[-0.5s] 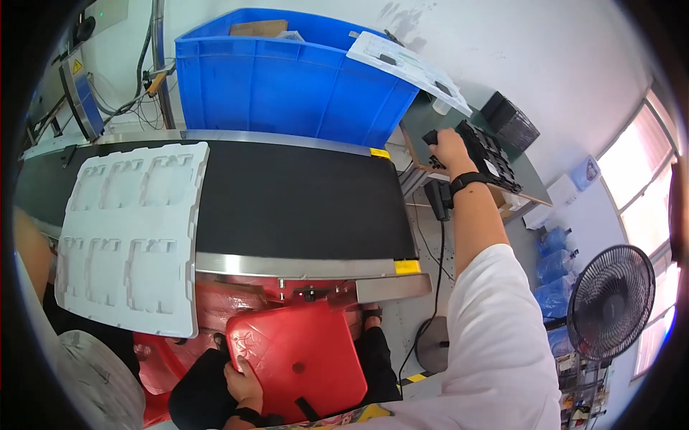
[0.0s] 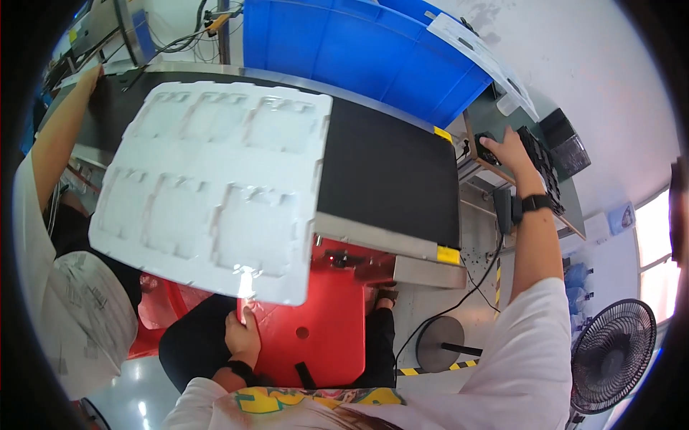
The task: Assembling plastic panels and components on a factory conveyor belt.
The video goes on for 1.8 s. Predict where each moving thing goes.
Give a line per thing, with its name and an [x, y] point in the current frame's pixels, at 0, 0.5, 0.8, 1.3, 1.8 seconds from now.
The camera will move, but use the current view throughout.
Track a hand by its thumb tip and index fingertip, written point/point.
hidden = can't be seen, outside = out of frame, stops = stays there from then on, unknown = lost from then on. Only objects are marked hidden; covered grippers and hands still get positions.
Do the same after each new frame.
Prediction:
white molded plastic tray: [219, 183] [275, 145] [264, 221] [254, 290] [304, 279]
left hand: [246, 310]/[237, 314] [235, 304]/[225, 302] [105, 318]/[137, 302] [151, 356]/[169, 346] [257, 357]/[247, 354]
right hand: [480, 142]/[499, 128] [328, 317]/[309, 276] [396, 384]/[371, 383] [353, 316]/[331, 311] [317, 355]/[325, 321]

